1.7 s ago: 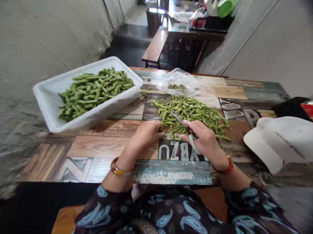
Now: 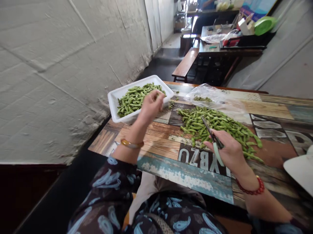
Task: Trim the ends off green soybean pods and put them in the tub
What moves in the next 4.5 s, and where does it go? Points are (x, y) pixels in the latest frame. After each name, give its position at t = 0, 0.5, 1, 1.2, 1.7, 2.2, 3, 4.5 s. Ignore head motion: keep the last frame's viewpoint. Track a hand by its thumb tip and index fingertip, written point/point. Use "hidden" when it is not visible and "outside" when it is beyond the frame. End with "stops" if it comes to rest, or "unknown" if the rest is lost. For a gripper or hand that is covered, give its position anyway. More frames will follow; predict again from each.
scissors with pale green handles: (213, 136) (234, 130) (232, 130) (231, 131) (229, 134) (213, 134) (207, 126) (179, 139)
handful of green soybean pods: hidden hidden hidden hidden (182, 126) (175, 129) (178, 132) (167, 133)
left hand: (167, 93)/(163, 98) (170, 101)/(170, 96) (202, 129)/(207, 119) (194, 130)/(197, 127) (185, 124)/(183, 124) (177, 129)/(179, 129) (181, 133)/(180, 130) (168, 139)/(169, 140)
right hand: (205, 142)/(207, 130) (223, 130)/(225, 121) (223, 133)/(218, 122) (223, 133)/(218, 122) (221, 134)/(217, 124) (215, 138)/(197, 126) (202, 132)/(194, 120) (177, 156)/(169, 137)

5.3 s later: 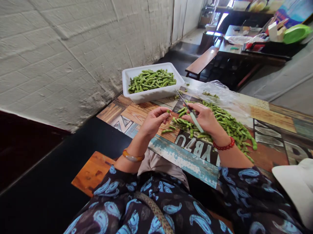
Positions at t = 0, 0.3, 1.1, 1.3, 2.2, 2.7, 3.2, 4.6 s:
scissors with pale green handles: (191, 112) (183, 117) (182, 121) (183, 119) (187, 121) (183, 123) (183, 124) (191, 119)
handful of green soybean pods: (168, 112) (169, 114) (170, 118) (170, 117) (169, 115) (174, 122) (173, 119) (173, 116)
left hand: (171, 115)/(171, 113) (171, 117)/(170, 115) (172, 120)/(172, 119) (171, 117)/(171, 116) (171, 116)/(169, 113) (176, 120)/(174, 118) (174, 119)/(172, 118) (175, 117)/(174, 115)
right hand: (180, 118)/(182, 107) (178, 130)/(176, 113) (180, 133)/(175, 117) (179, 129)/(177, 117) (179, 130)/(180, 115) (178, 134)/(177, 120) (179, 131)/(178, 120) (184, 123)/(182, 117)

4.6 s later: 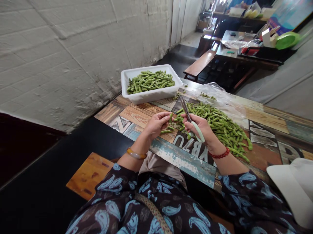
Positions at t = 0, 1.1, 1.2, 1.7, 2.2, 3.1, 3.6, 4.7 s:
scissors with pale green handles: (189, 119) (185, 128) (186, 126) (185, 124) (183, 128) (190, 120) (183, 126) (181, 126)
handful of green soybean pods: (171, 116) (174, 119) (172, 119) (170, 117) (173, 120) (181, 123) (171, 118) (172, 123)
left hand: (173, 117)/(173, 115) (176, 119)/(173, 121) (174, 118)/(172, 119) (170, 114)/(168, 115) (174, 116)/(168, 117) (183, 125)/(184, 122) (173, 117)/(171, 118) (174, 122)/(173, 122)
right hand: (183, 123)/(180, 117) (177, 134)/(178, 130) (178, 131)/(178, 128) (178, 130)/(175, 123) (175, 133)/(177, 133) (181, 125)/(180, 120) (174, 135)/(176, 121) (175, 135)/(175, 123)

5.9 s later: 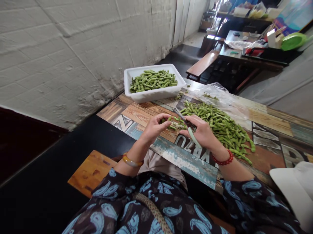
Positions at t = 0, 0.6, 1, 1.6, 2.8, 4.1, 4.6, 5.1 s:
left hand: (174, 122)/(172, 120) (177, 124)/(177, 123) (174, 120)/(170, 119) (169, 115)/(166, 115) (166, 114)/(165, 116) (175, 125)/(174, 126) (174, 120)/(173, 121) (175, 123)/(173, 121)

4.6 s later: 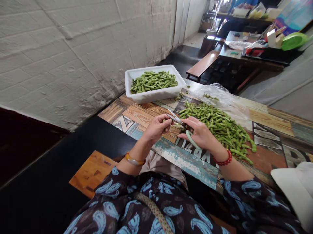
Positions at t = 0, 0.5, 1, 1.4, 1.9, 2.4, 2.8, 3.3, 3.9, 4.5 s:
scissors with pale green handles: (183, 125) (182, 126) (183, 127) (183, 127) (183, 126) (187, 125) (186, 124) (182, 125) (183, 125) (195, 119)
handful of green soybean pods: (166, 121) (166, 122) (167, 123) (166, 123) (163, 125) (164, 125) (164, 127) (166, 126) (166, 126) (177, 118)
left hand: (175, 120)/(173, 121) (175, 123)/(174, 121) (176, 124)/(175, 124) (176, 125)/(173, 125) (170, 118)/(169, 116) (169, 117)/(168, 115) (173, 118)/(171, 119) (175, 119)/(172, 118) (173, 118)/(170, 121) (178, 122)/(181, 121)
right hand: (178, 135)/(179, 122) (179, 137)/(177, 123) (179, 136)/(178, 125) (179, 135)/(178, 125) (178, 135)/(178, 122) (178, 131)/(180, 121) (179, 131)/(181, 121) (179, 133)/(178, 122) (179, 132)/(178, 122) (186, 124)/(188, 115)

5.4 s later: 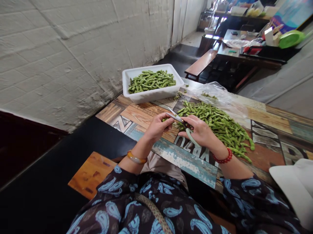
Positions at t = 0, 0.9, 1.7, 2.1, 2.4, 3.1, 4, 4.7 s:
scissors with pale green handles: (184, 124) (184, 123) (182, 124) (190, 120) (195, 117) (194, 118) (184, 124) (185, 124)
left hand: (176, 119)/(174, 120) (171, 117)/(167, 115) (174, 120)/(171, 118) (169, 115)/(168, 116) (180, 117)/(178, 116) (175, 118)/(172, 119) (177, 120)/(174, 118) (174, 118)/(168, 118)
right hand: (178, 134)/(178, 121) (178, 132)/(179, 120) (177, 134)/(176, 122) (182, 127)/(183, 117) (187, 122)/(188, 112) (185, 123)/(187, 114) (178, 136)/(178, 121) (179, 131)/(180, 122)

